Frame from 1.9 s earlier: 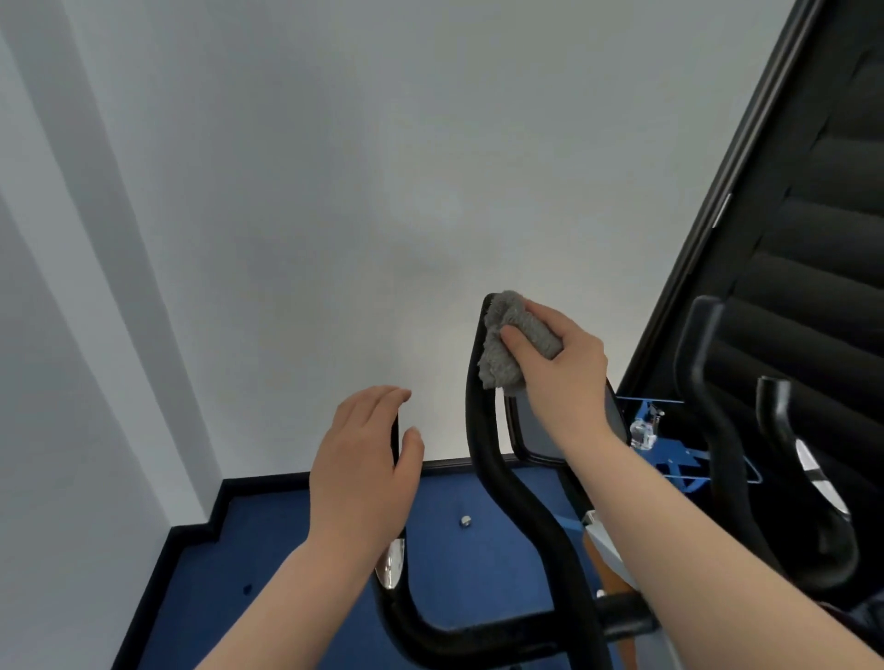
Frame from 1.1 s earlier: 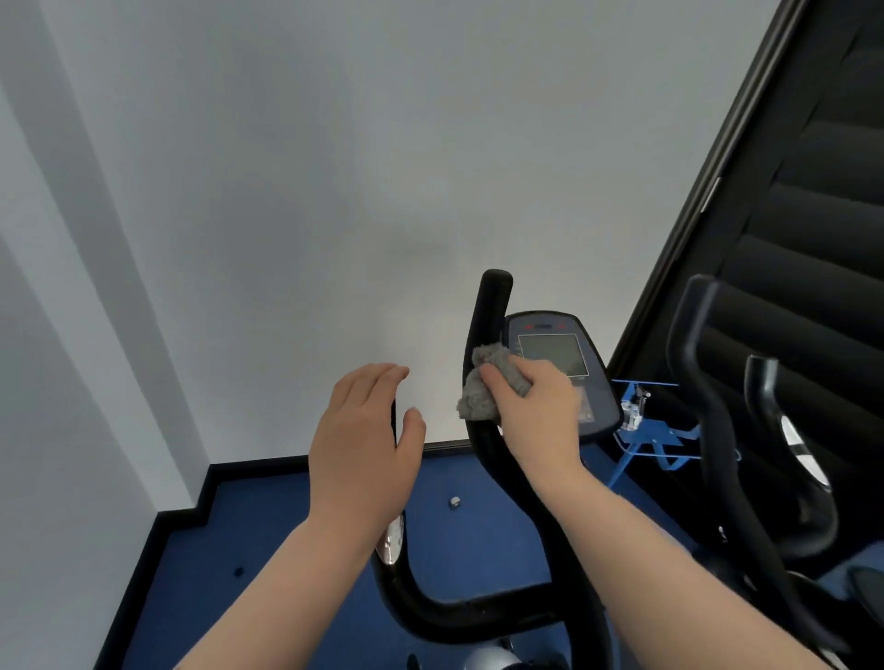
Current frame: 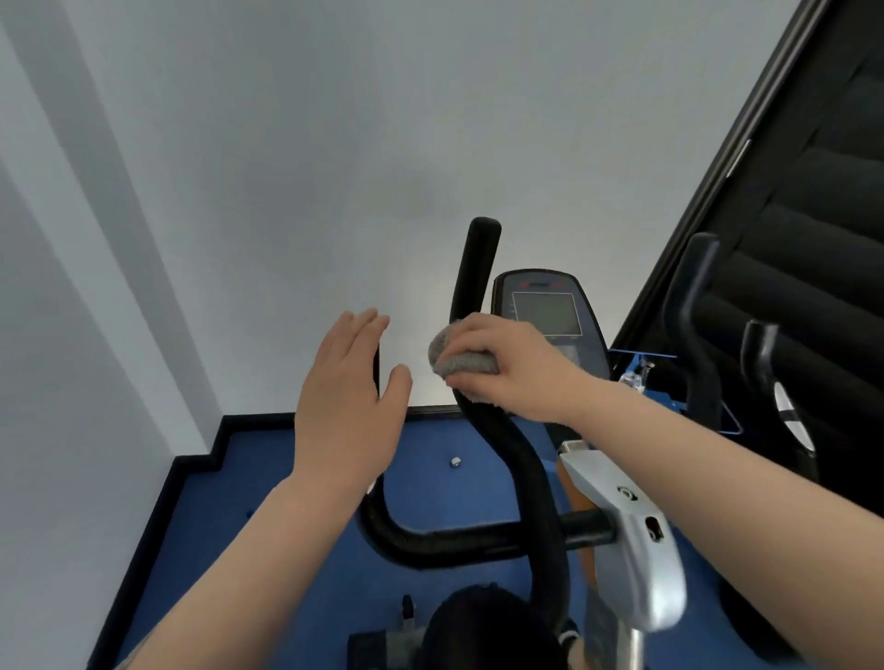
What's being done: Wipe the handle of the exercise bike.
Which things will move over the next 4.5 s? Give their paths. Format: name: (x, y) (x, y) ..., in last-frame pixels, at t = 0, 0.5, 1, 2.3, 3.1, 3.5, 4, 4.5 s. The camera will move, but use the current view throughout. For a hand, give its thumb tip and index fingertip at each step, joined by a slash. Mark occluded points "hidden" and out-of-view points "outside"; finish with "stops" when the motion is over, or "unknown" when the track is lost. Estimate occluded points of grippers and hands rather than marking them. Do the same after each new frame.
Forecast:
gray rag: (456, 358) (556, 522) (566, 519) (605, 554) (416, 550) (395, 536) (367, 488) (359, 395)
left hand: (398, 364)/(386, 312) (507, 549)/(504, 488) (515, 555)/(499, 518) (489, 543)/(480, 513) (372, 542)/(363, 480) (352, 520)/(355, 464) (329, 456)/(348, 416) (319, 402)/(338, 371)
right hand: (446, 376)/(439, 361) (537, 555)/(532, 530) (569, 545)/(549, 491) (595, 546)/(575, 526) (407, 561)/(403, 536) (381, 521)/(417, 531) (352, 451)/(376, 486) (353, 364)/(349, 381)

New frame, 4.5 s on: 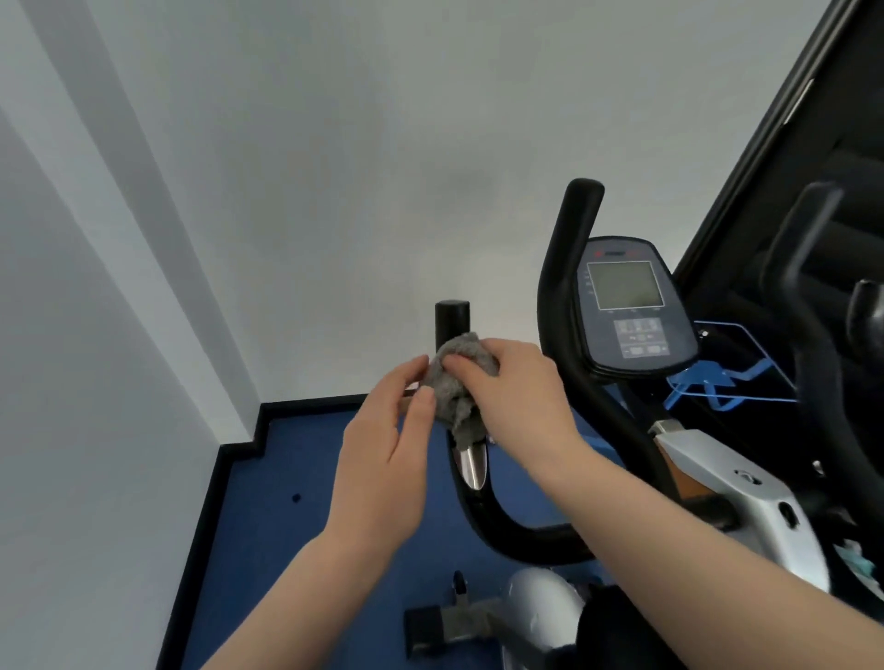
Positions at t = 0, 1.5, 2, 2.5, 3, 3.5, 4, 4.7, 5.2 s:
gray rag: (459, 383) (457, 392) (457, 388) (538, 545) (596, 535) (583, 537) (510, 551) (451, 348) (456, 422)
left hand: (425, 394)/(435, 358) (408, 368)/(426, 327) (441, 361)/(460, 303) (493, 457)/(520, 421) (494, 459)/(522, 438) (495, 470)/(512, 425) (481, 456)/(447, 369) (434, 327)/(454, 290) (437, 392)/(433, 305)
right hand: (450, 350)/(444, 369) (435, 345)/(444, 369) (444, 368)/(451, 389) (517, 556)/(505, 513) (585, 547)/(564, 497) (570, 556)/(564, 517) (489, 535)/(491, 505) (443, 327)/(438, 315) (444, 414)/(466, 377)

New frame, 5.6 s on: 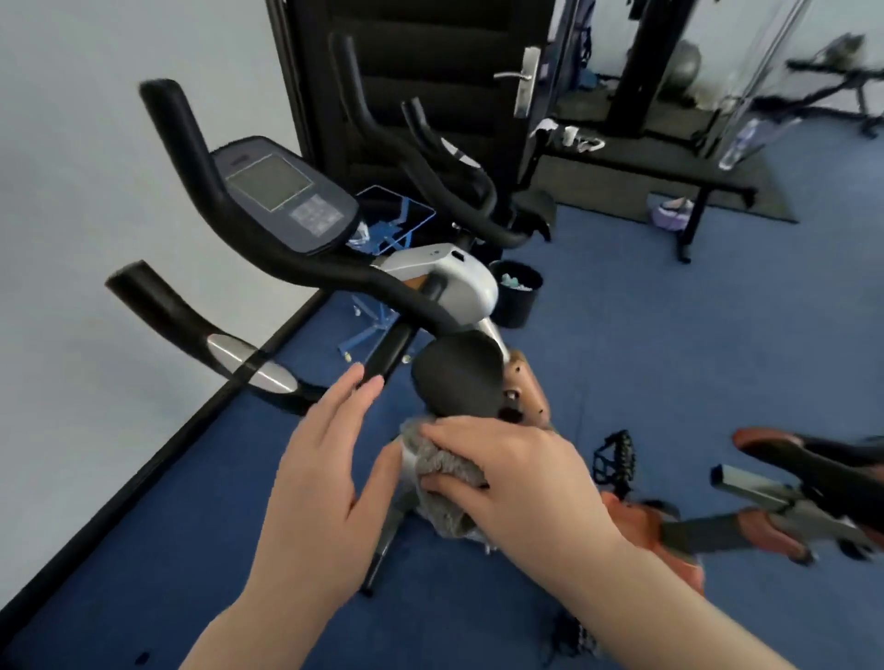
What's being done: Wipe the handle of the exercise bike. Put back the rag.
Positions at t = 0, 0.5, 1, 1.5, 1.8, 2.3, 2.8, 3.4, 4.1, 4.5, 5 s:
gray rag: (442, 478) outside outside outside outside outside outside (724, 152) (553, 129) (481, 119) (417, 158)
left hand: (400, 443)/(384, 370) outside outside outside outside outside (877, 253)/(845, 252) (709, 167)/(686, 168) (529, 143)/(512, 144) (455, 132)/(441, 132) (398, 163)/(387, 166)
right hand: (427, 478)/(419, 436) outside outside outside outside outside outside (721, 151)/(705, 144) (551, 128)/(534, 121) (478, 117)/(462, 111) (413, 155)/(404, 156)

